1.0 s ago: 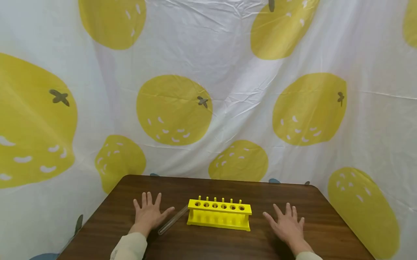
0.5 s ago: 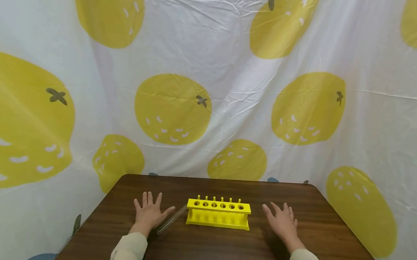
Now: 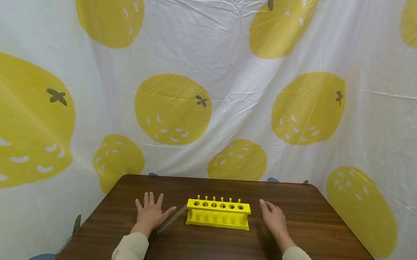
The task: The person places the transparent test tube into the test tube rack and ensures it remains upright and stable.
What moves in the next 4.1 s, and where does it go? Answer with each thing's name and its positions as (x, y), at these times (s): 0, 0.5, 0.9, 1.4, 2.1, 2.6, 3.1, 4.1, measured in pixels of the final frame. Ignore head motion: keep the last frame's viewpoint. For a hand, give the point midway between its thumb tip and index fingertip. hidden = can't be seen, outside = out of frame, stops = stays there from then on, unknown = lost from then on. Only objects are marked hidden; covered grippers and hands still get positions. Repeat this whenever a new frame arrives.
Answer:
left hand: (173, 196) (174, 197) (175, 197) (176, 197) (182, 200) (185, 201) (185, 205) (185, 208)
right hand: (264, 196) (258, 197) (253, 199) (249, 201) (249, 202) unknown

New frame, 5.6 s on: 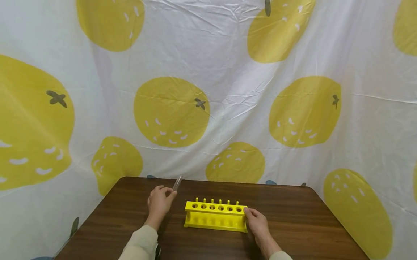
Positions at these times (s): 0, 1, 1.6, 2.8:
transparent test tube: (173, 191) (184, 182) (193, 181) (196, 199)
left hand: (180, 188) (189, 172) (198, 174) (200, 190)

